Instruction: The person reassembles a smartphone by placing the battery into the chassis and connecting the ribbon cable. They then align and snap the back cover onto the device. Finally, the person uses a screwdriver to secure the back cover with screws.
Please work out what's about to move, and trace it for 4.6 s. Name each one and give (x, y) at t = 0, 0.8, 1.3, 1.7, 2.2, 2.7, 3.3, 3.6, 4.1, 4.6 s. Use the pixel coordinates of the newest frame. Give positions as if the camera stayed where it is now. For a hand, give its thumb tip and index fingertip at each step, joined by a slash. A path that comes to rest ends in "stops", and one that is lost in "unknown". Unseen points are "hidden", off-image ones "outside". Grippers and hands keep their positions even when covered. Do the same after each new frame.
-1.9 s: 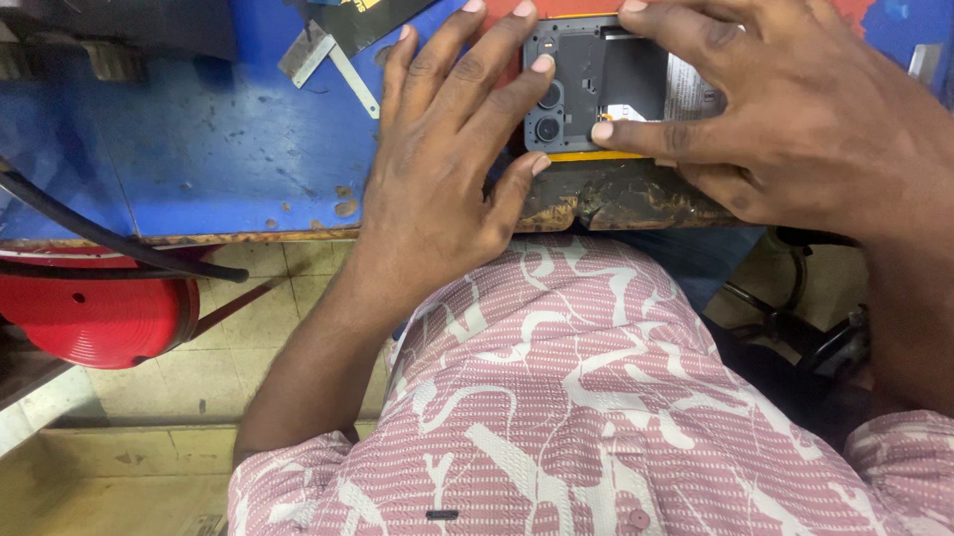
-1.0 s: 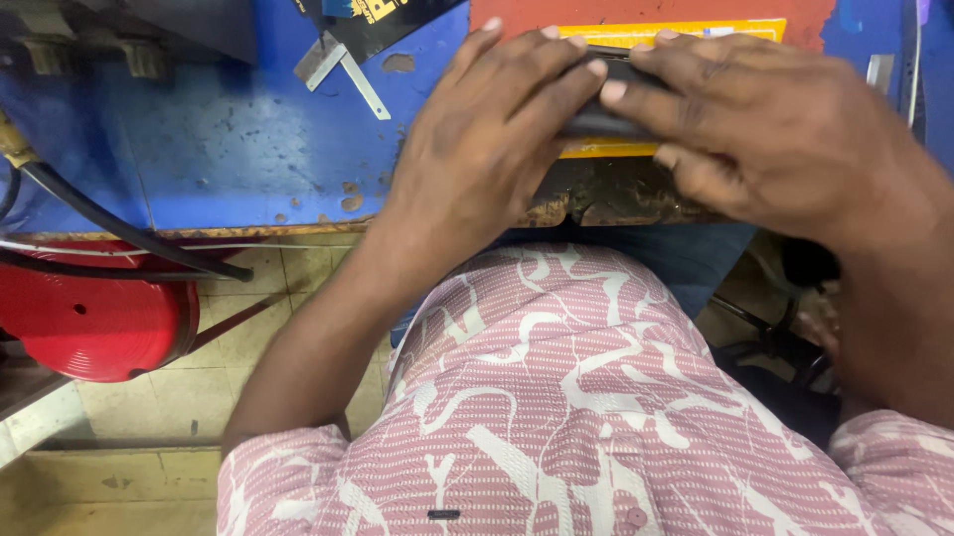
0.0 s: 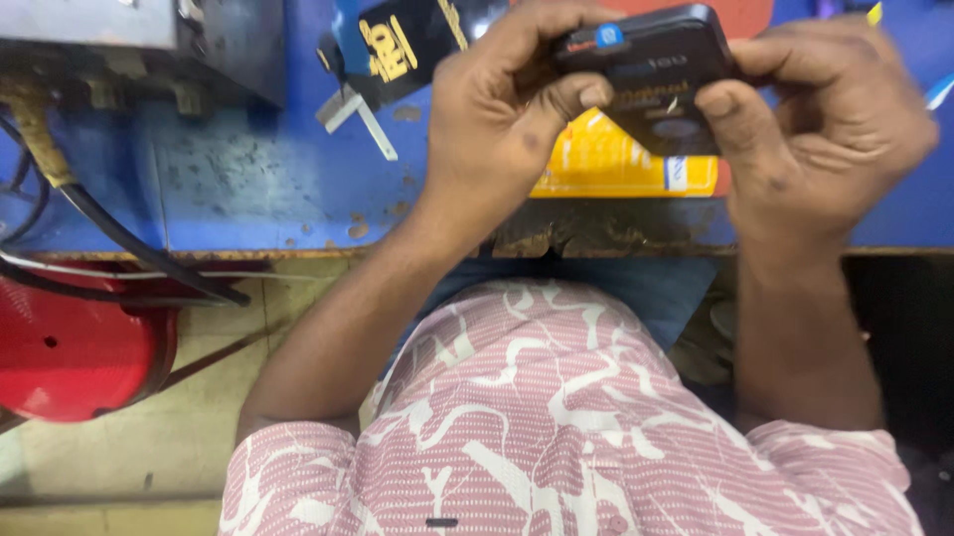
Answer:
black smartphone with exposed battery: (656, 82) (703, 106) (688, 105) (683, 123) (643, 138) (647, 132) (658, 121) (674, 142) (694, 163) (679, 140)
left hand: (610, 82)/(602, 34) (644, 102)/(674, 63) (603, 132)/(641, 94) (615, 136)/(651, 76) (552, 141)/(583, 110) (590, 127)/(610, 102) (624, 129)/(627, 85) (617, 139)/(657, 112) (605, 148)/(660, 115) (613, 143)/(634, 72)
right hand: (691, 96)/(740, 61) (710, 126)/(758, 89) (697, 133)/(749, 82) (707, 141)/(738, 112) (664, 148)/(690, 129) (652, 154)/(687, 129) (722, 134)/(753, 102) (670, 174)/(720, 114) (712, 187)/(743, 147) (750, 157)/(786, 120)

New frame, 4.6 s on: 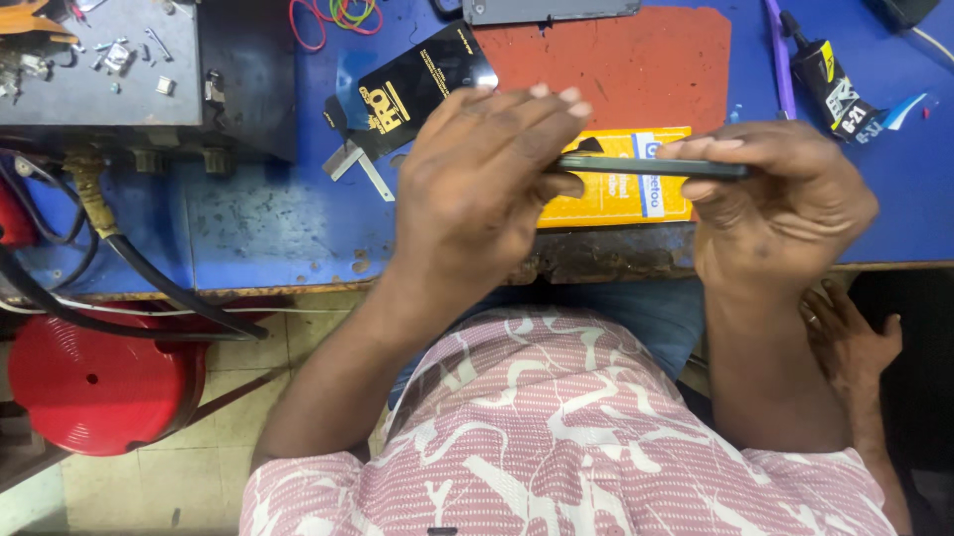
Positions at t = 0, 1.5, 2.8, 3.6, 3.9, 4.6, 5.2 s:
black smartphone with exposed battery: (626, 167) (593, 174) (563, 220) (588, 244) (574, 233) (553, 212) (563, 201)
left hand: (568, 173)/(574, 114) (542, 160)/(542, 119) (580, 201)/(579, 165) (615, 250)/(636, 208) (602, 207)/(605, 168) (547, 167)/(544, 135) (556, 153)/(545, 122)
right hand: (693, 177)/(721, 143) (660, 180)/(669, 162) (639, 199)/(650, 147) (599, 237)/(631, 174) (786, 117)/(735, 174) (595, 260)/(630, 195) (596, 249)/(610, 195)

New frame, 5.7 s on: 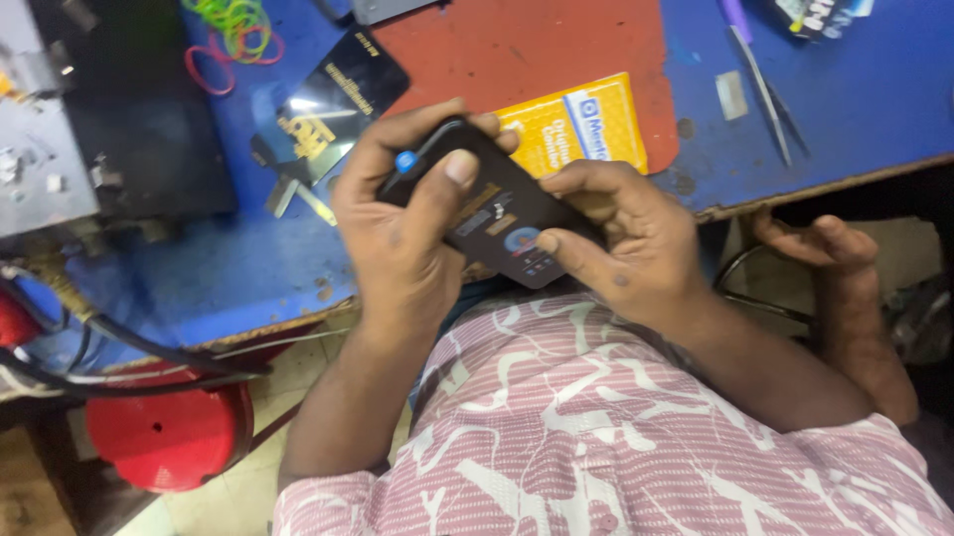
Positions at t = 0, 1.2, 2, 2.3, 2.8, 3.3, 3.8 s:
black smartphone with exposed battery: (492, 204) (484, 208) (483, 210) (481, 210) (475, 214) (474, 207) (505, 161)
left hand: (462, 160)/(452, 127) (462, 165)/(452, 134) (462, 171)/(451, 137) (460, 170)/(449, 136) (462, 171)/(450, 133) (451, 163)/(438, 123) (461, 193)/(400, 110)

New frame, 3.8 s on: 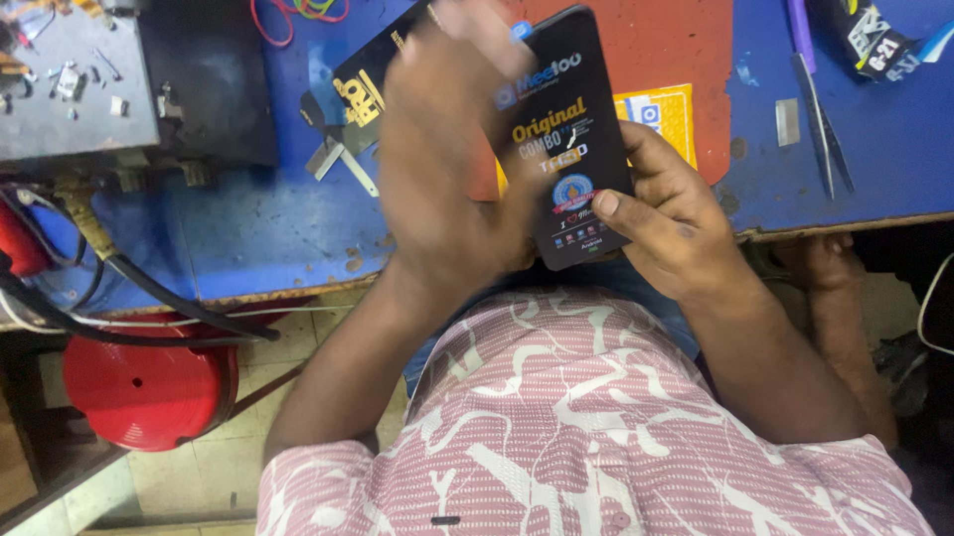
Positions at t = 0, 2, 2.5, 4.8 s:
black smartphone with exposed battery: (563, 141) (680, 144) stops
right hand: (607, 201)/(587, 133) (690, 157)/(696, 145) (691, 162)/(721, 171) (746, 110)/(768, 80)

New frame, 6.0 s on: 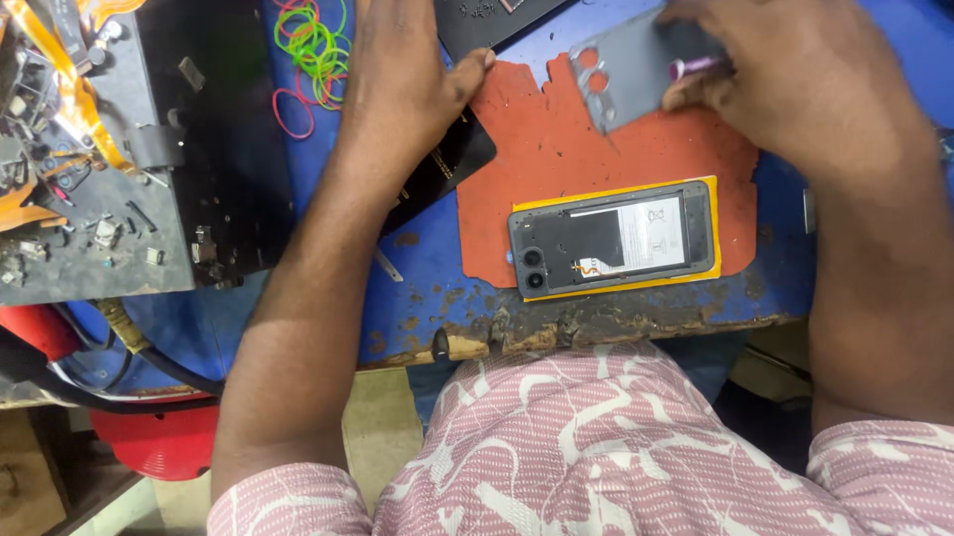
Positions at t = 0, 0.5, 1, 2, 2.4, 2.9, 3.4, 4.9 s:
gray phone back cover: (660, 60) (697, 22) (680, 37) (680, 37) hidden hidden hidden hidden
black phone case: (492, 18) (485, 25) (470, 29) (618, 147) (637, 121) (623, 76) (617, 73) (611, 56)
purple precision screwdriver: (698, 69) hidden hidden (735, 102) (776, 90) hidden hidden hidden
left hand: (480, 60)/outside (456, 21)/(431, 0) outside/(409, 6) (533, 220)/(581, 156) (539, 219)/(586, 126) (520, 106)/(554, 74) (498, 108)/(526, 60) (519, 52)/(522, 53)
right hand: (680, 89)/(683, 16) (799, 15)/outside (829, 16)/(820, 19) (727, 140)/(697, 93) (719, 104)/(749, 97) (739, 65)/(743, 65) (737, 67)/(743, 63) (781, 58)/(791, 49)

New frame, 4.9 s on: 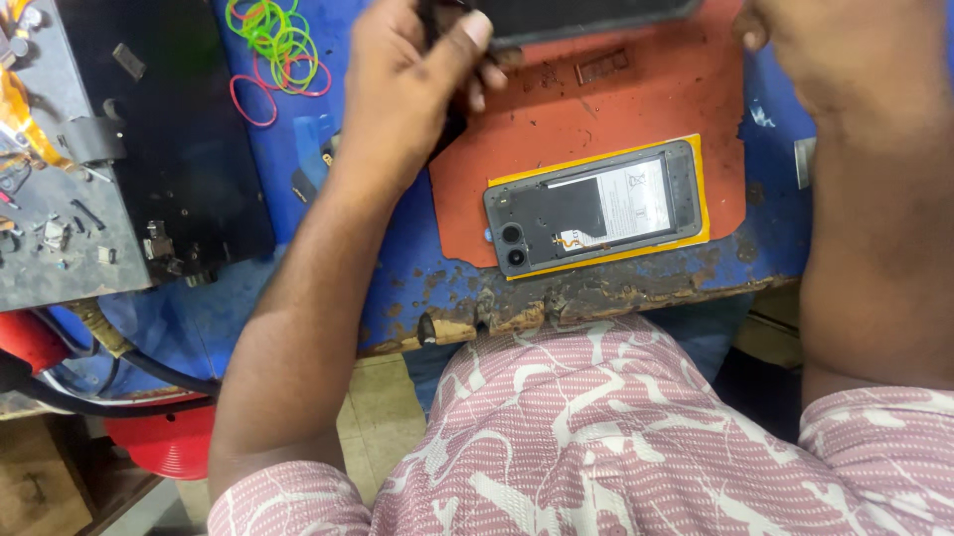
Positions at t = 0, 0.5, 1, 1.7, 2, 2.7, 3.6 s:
purple precision screwdriver: hidden hidden hidden hidden hidden (644, 19) (630, 64)
right hand: (760, 5)/outside outside outside outside/(765, 2) outside/(761, 6) (714, 4)/(696, 40) (637, 64)/(626, 55)

